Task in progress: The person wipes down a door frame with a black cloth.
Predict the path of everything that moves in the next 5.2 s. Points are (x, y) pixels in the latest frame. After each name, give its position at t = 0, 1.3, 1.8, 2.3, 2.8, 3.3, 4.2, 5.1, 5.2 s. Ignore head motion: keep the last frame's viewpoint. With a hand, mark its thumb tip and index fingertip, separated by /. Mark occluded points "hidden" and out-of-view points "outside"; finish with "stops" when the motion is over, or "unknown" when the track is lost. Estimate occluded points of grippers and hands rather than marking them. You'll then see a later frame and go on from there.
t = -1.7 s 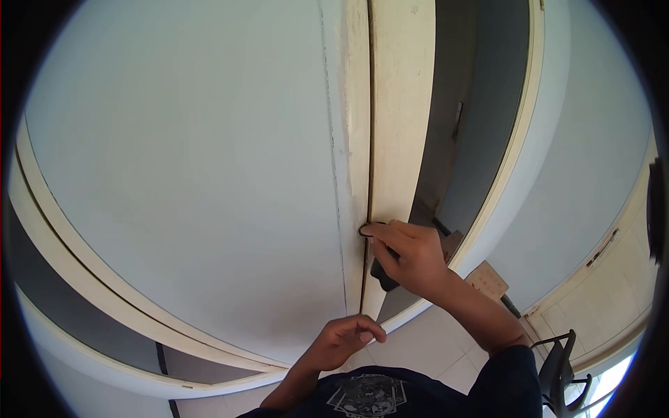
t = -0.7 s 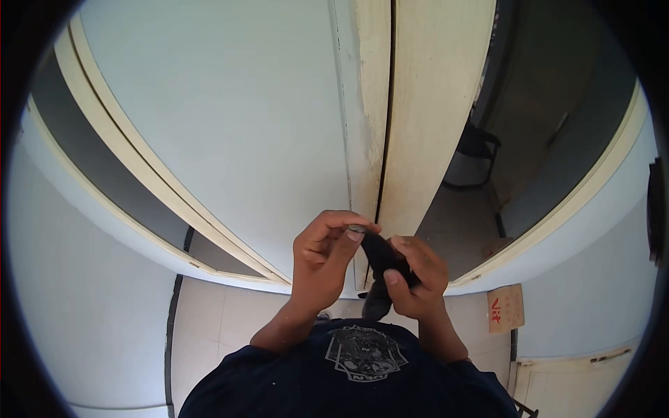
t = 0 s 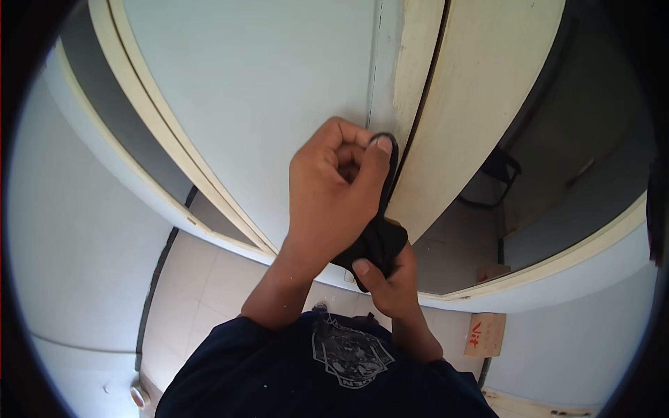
black glove-like cloth: (378, 238) (402, 217) (392, 220) (390, 215) (399, 219) (398, 211) (373, 243) (376, 234) (381, 231)
left hand: (383, 140)/(373, 156) (401, 104)/(387, 122) (387, 140)/(381, 141) (377, 144)/(367, 166) (383, 137)/(378, 161) (384, 121)/(378, 144) (381, 123)/(372, 145) (383, 119)/(376, 141) (377, 140)/(371, 161)
right hand: (354, 262)/(365, 220) (381, 236)/(384, 193) (396, 219)/(388, 201) (382, 223)/(371, 202) (375, 230)/(365, 199) (379, 223)/(371, 188) (375, 222)/(367, 188) (383, 230)/(376, 202) (369, 245)/(363, 221)

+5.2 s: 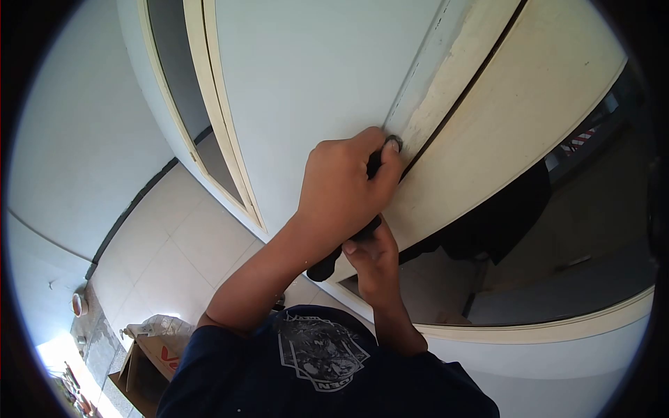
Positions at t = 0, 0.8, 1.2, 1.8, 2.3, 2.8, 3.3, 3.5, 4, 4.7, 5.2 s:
black glove-like cloth: (362, 232) (357, 235) (360, 232) (367, 237) (377, 237) (381, 246) (373, 243) (380, 244) (359, 250) (365, 246) (369, 242)
left hand: (394, 140)/(380, 159) (399, 133)/(379, 155) (408, 135)/(389, 151) (406, 134)/(386, 152) (414, 127)/(400, 166) (407, 143)/(396, 182) (402, 144)/(393, 182) (416, 140)/(402, 180) (382, 168)/(372, 201) unknown
right hand: (344, 242)/(348, 215) (352, 244)/(353, 220) (356, 239)/(359, 217) (359, 248)/(360, 235) (367, 262)/(369, 251) (375, 260)/(376, 250) (371, 261)/(370, 253) (376, 261)/(376, 252) (365, 260)/(362, 252) (366, 257)/(365, 250) (366, 256)/(360, 235)

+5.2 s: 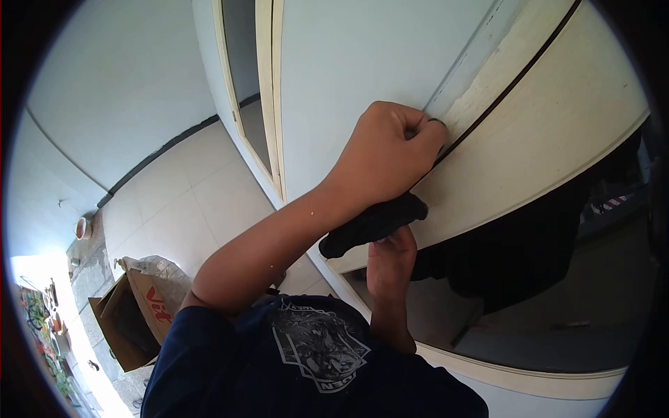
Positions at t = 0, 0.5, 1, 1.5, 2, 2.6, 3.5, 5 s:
black glove-like cloth: (380, 218) (371, 231) (381, 227) (386, 221) (382, 228) (385, 218) (335, 211) (335, 209)
left hand: (433, 132)/(412, 165) (416, 150)/(398, 179) (434, 136)/(411, 168) (435, 133)/(414, 166) (434, 136)/(411, 169) (395, 174)/(390, 182) (327, 206)/(350, 213) (318, 203)/(331, 217)
right hand: (375, 239)/(374, 216) (365, 240)/(363, 219) (375, 233)/(375, 212) (378, 235)/(376, 212) (380, 235)/(377, 218) (400, 252)/(417, 235) (408, 165)/(373, 178) (417, 170)/(384, 182)

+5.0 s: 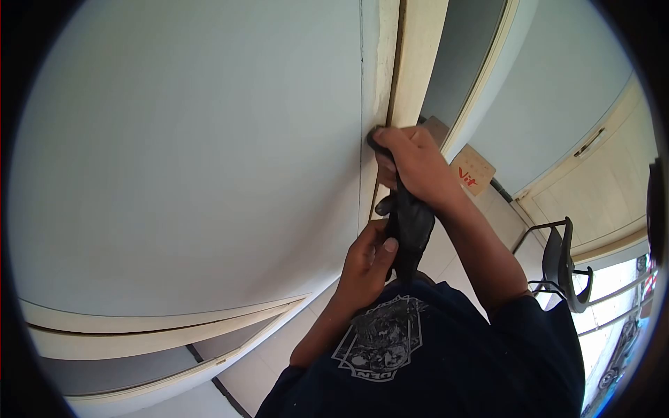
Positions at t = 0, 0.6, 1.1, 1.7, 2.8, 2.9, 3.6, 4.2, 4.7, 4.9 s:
black glove-like cloth: (410, 217) (414, 201) (403, 218) (406, 211) (404, 216) (409, 206) (415, 208) (422, 202) stops
left hand: (395, 239)/(397, 227) (391, 244)/(399, 226) (377, 235)/(394, 239) (389, 250)/(397, 244) (384, 241)/(396, 247) (376, 251)/(396, 235) (382, 237)/(394, 242) (385, 239)/(401, 240) (389, 240)/(400, 236) (389, 243)/(395, 228)
right hand: (379, 131)/(388, 166) (383, 113)/(392, 152) (377, 138)/(386, 170) (379, 126)/(388, 163) (374, 135)/(391, 171) (374, 111)/(393, 153) (375, 123)/(387, 161) (380, 116)/(397, 153) stops

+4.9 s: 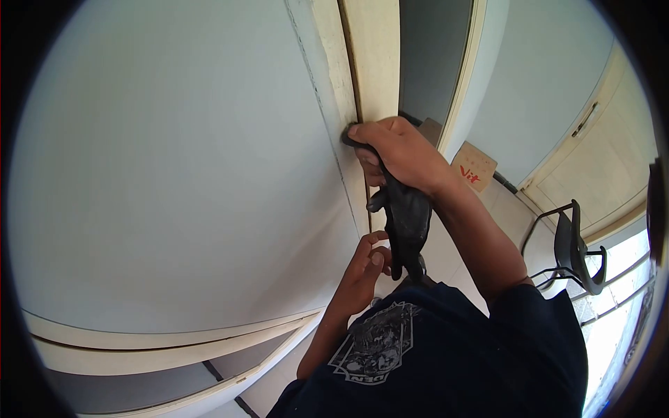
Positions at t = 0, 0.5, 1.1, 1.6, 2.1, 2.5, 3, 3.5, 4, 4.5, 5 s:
left hand: (382, 252)/(390, 237) (375, 252)/(386, 237) (383, 258)/(396, 238) (371, 259)/(387, 242) (367, 263)/(386, 246) (372, 263)/(387, 245) (375, 264)/(389, 246) (371, 260)/(387, 245) (368, 257)/(385, 243) (375, 255)/(394, 241) (374, 259)/(392, 243)
right hand: (349, 133)/(377, 163) (354, 133)/(379, 162) (349, 115)/(379, 145) (350, 123)/(379, 152) (350, 134)/(377, 161) (354, 144)/(375, 171) (348, 131)/(373, 160) (344, 129)/(369, 159) (345, 134)/(372, 166) (350, 142)/(369, 172) (348, 126)/(376, 159)

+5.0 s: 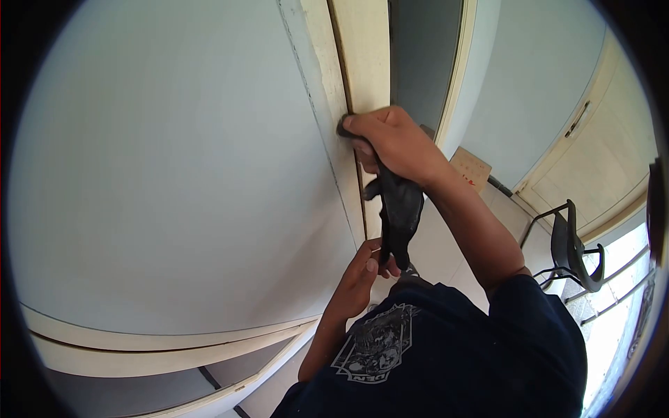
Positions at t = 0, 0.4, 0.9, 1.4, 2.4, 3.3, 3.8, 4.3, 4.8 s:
black glove-like cloth: (400, 201) (399, 211) (397, 192) (390, 214) (388, 234) (396, 261) (382, 273) (380, 260) (385, 239)
left hand: (374, 257)/(391, 242) (372, 258)/(389, 246) (372, 256)/(390, 244) (369, 252)/(383, 243) (359, 256)/(382, 254) (359, 267)/(358, 253) (378, 280)/(357, 262) (365, 258)/(359, 248) (366, 255)/(362, 244)
right hand: (346, 122)/(375, 153) (352, 141)/(376, 171) (348, 111)/(361, 148) (342, 140)/(363, 176) (346, 168)/(364, 196) (388, 227)/(387, 238) (377, 275)/(362, 259) (365, 222)/(362, 230) (344, 171)/(357, 205)

